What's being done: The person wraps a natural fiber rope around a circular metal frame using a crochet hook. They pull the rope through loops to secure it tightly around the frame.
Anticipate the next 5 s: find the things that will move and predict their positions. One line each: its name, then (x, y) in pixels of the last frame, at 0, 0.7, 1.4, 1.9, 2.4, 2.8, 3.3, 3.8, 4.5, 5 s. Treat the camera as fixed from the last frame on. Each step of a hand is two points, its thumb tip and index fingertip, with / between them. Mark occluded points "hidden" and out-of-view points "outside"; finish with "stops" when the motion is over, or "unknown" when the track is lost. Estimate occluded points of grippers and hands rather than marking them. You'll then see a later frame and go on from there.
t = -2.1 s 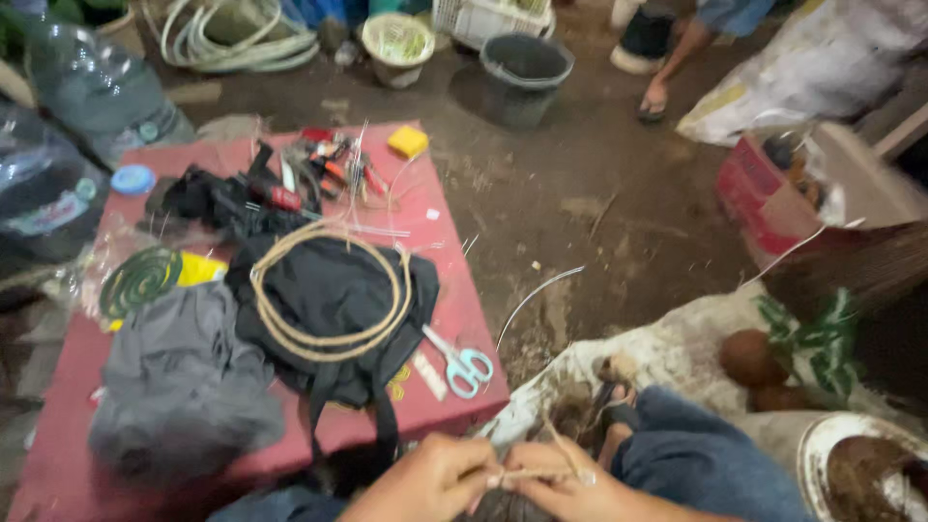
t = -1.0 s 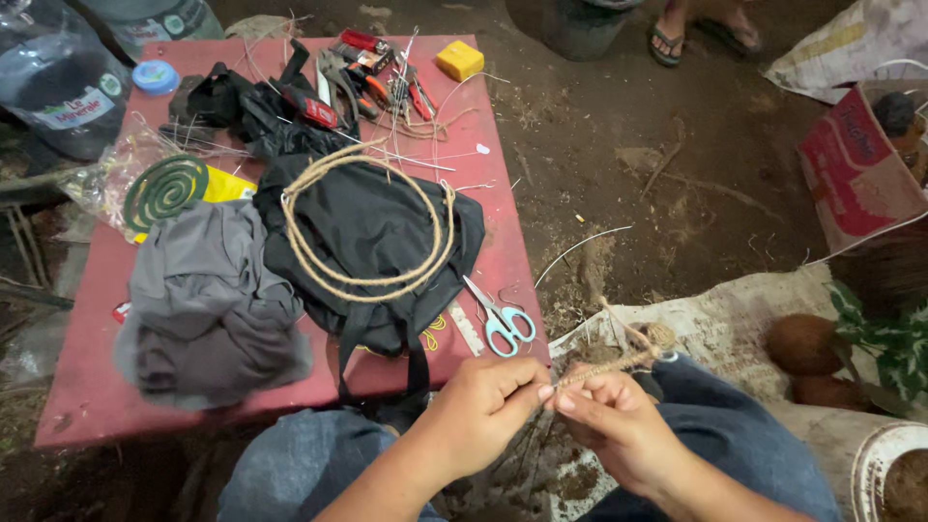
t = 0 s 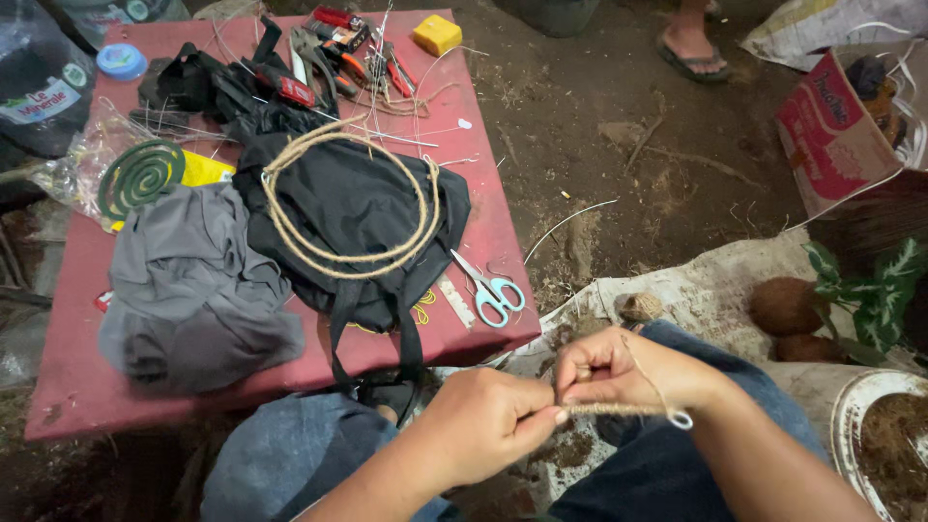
metal wire wrapped in jute twine: (594, 409) (578, 375) (571, 356) (569, 375) (590, 389) (615, 447) (582, 405) (587, 402) (563, 418) (583, 413)
left hand: (561, 420)/(538, 424) (545, 387)/(527, 396) (530, 377)/(527, 377) (536, 388)/(527, 390) (552, 399)/(543, 410) (579, 451)/(561, 455) (553, 407)/(541, 411) (552, 414)/(538, 423) (555, 444)/(552, 432) (540, 423)/(527, 425)
right hand: (568, 406)/(573, 408) (553, 446)/(558, 432) (575, 423)/(555, 399) (563, 438)/(547, 403) (575, 411)/(569, 425) (585, 439)/(591, 437) (581, 456)/(581, 439) (560, 437)/(560, 427) (561, 455)/(565, 447) (576, 441)/(569, 439)

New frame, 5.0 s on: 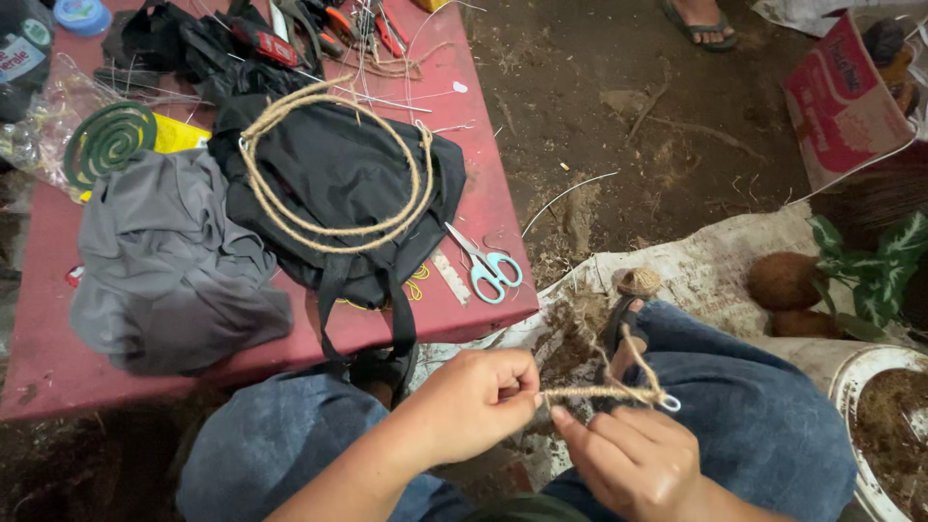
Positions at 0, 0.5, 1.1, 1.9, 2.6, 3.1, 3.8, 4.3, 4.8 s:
metal wire wrapped in jute twine: (577, 391) (580, 381) (555, 371) (591, 377) (593, 380) (595, 371) (591, 371) (589, 377) (593, 364)
left hand: (534, 402)/(520, 404) (544, 394)/(524, 398) (521, 383)/(506, 384) (553, 396)/(548, 407) (555, 397)/(537, 398) (562, 396)/(541, 403) (559, 387)/(555, 411) (552, 388)/(535, 428) (555, 398)/(542, 424)
right hand: (569, 420)/(563, 418) (569, 417)/(556, 403) (624, 402)/(642, 396) (570, 409)/(561, 431) (575, 402)/(568, 391) (586, 390)/(579, 380) (575, 396)/(562, 384) (569, 403)/(563, 389) (581, 389)/(575, 381)

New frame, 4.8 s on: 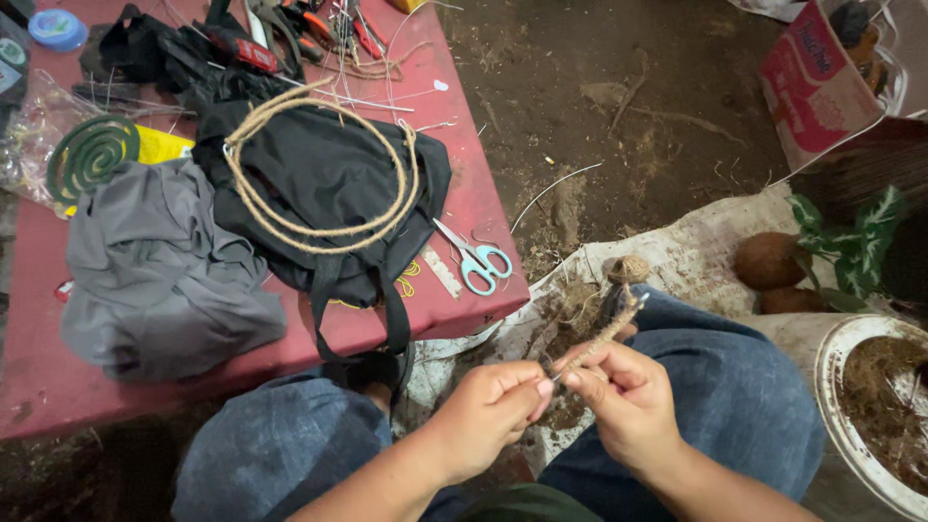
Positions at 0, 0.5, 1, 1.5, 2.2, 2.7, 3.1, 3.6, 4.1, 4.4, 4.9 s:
metal wire wrapped in jute twine: (583, 354) (584, 353) (595, 399) (563, 388) (608, 429) (576, 368) (573, 363) (549, 347) (591, 377) stops
left hand: (547, 388)/(535, 414) (550, 384)/(547, 400) (566, 402)/(549, 416) (549, 393)/(539, 403) (566, 430)/(546, 433) (538, 383)/(528, 381) (539, 377)/(529, 377) (508, 362)/(497, 362) (555, 394)/(546, 399) (553, 399)/(546, 406) (549, 397)/(540, 377)
right hand: (573, 379)/(567, 371) (579, 372)/(565, 369) (562, 403)/(568, 399) (570, 413)/(567, 392) (563, 408)/(565, 405) (550, 440)/(560, 433) (552, 422)/(552, 410) (594, 443)/(595, 431) (557, 407)/(552, 400) (582, 403)/(578, 381) (570, 399)/(560, 392)

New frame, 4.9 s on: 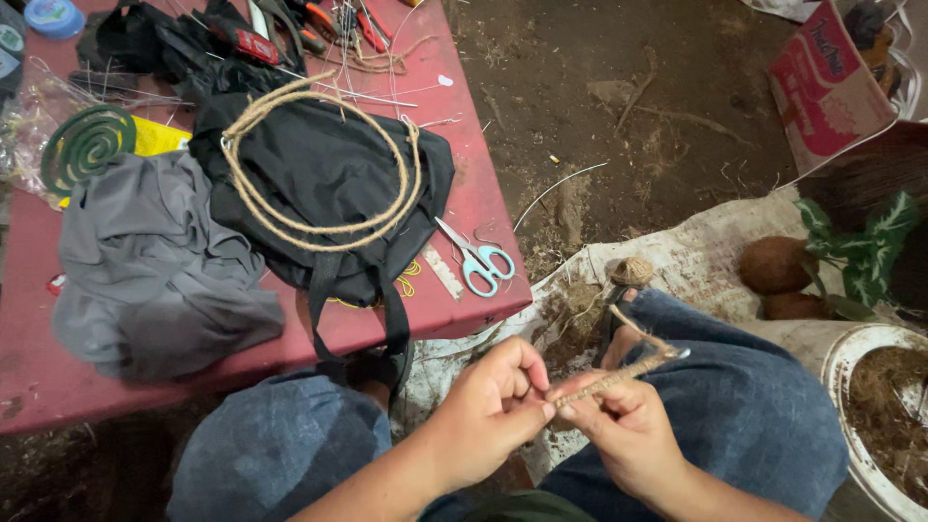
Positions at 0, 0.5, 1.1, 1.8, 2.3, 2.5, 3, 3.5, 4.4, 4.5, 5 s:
metal wire wrapped in jute twine: (589, 389) (588, 377) (616, 459) (575, 371) (579, 371) (569, 373) (580, 369) (582, 387) (539, 406) (556, 397) (584, 414)
left hand: (551, 409)/(541, 388) (551, 402)/(540, 395) (570, 459)/(548, 459) (542, 388)/(527, 395) (543, 388)/(542, 392) (529, 386)/(521, 386) (542, 389)/(538, 389) (540, 405)/(532, 408) (520, 414)/(520, 404) (514, 396)/(507, 392) (547, 419)/(528, 420)
right hand: (571, 409)/(561, 401) (583, 401)/(583, 394) (568, 438)/(575, 431) (568, 435)/(557, 412) (570, 416)/(558, 400) (601, 393)/(612, 381) (550, 404)/(544, 394) (555, 411)/(547, 424) (550, 442)/(542, 421) (545, 455)/(545, 442) (540, 407)/(544, 412)

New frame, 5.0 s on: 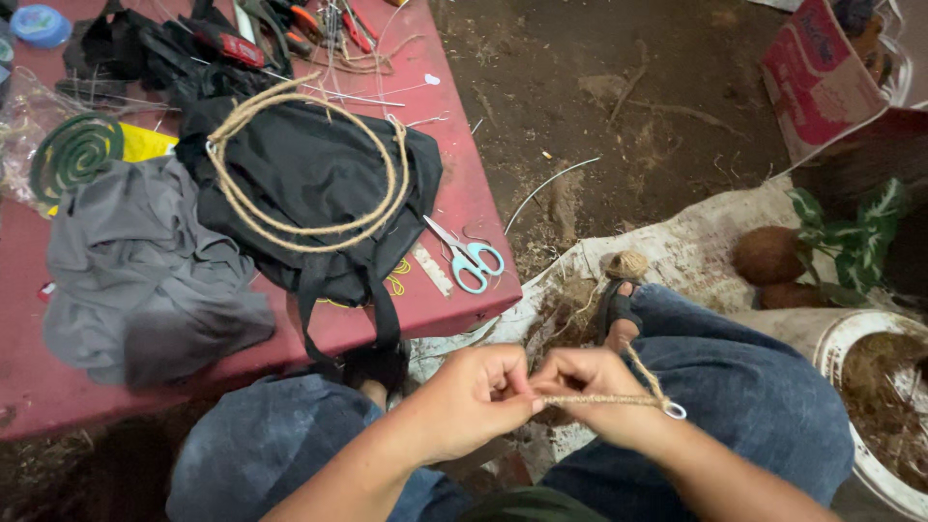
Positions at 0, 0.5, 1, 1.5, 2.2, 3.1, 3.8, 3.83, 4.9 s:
metal wire wrapped in jute twine: (580, 399) (556, 375) (568, 377) (556, 358) (548, 378) (561, 380) (586, 361) (586, 360) (585, 352)
left hand: (542, 404)/(524, 405) (543, 408)/(533, 390) (526, 389)/(523, 370) (516, 371)/(503, 365) (513, 388)/(501, 382) (527, 388)/(515, 381) (543, 374)/(534, 377) (543, 373)/(533, 377) (546, 372)/(539, 366)
right hand: (537, 394)/(541, 399) (549, 410)/(560, 403) (550, 423)/(538, 413) (583, 390)/(579, 377) (585, 369)/(588, 360) (602, 374)/(620, 394) (622, 432)/(614, 381) (612, 432)/(603, 377) (564, 392)/(564, 395)

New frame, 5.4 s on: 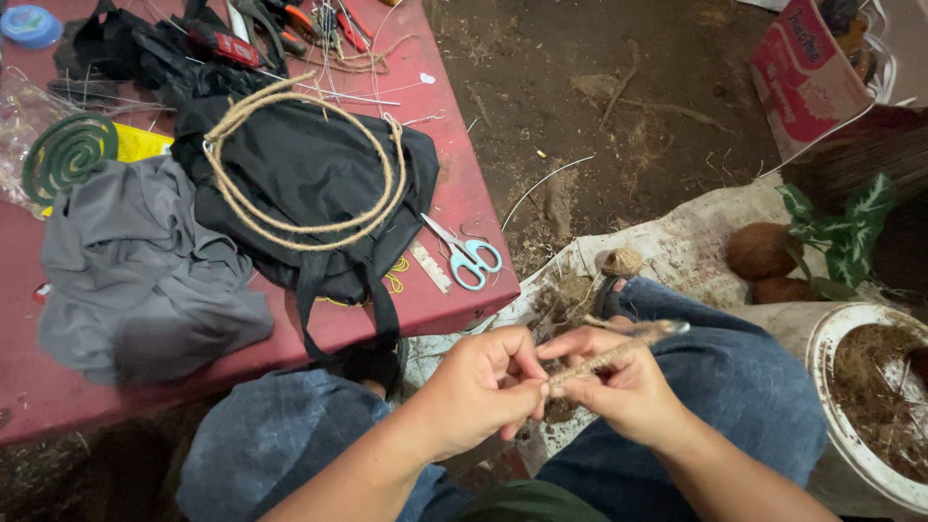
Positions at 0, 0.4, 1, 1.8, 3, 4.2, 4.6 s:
metal wire wrapped in jute twine: (586, 365) (586, 366) (568, 364) (567, 356) (527, 307) stops
left hand: (539, 392)/(534, 383) (547, 385)/(536, 367) (528, 417)/(526, 393) (508, 373)/(514, 392) (499, 335)/(493, 348) (494, 340)/(475, 360) (501, 345)/(490, 384)
right hand: (560, 388)/(548, 361) (559, 389)/(555, 380) (572, 370)/(573, 361) (544, 370)/(545, 362) (509, 327)/(508, 334) (524, 331)/(525, 334) (525, 332)/(527, 335)

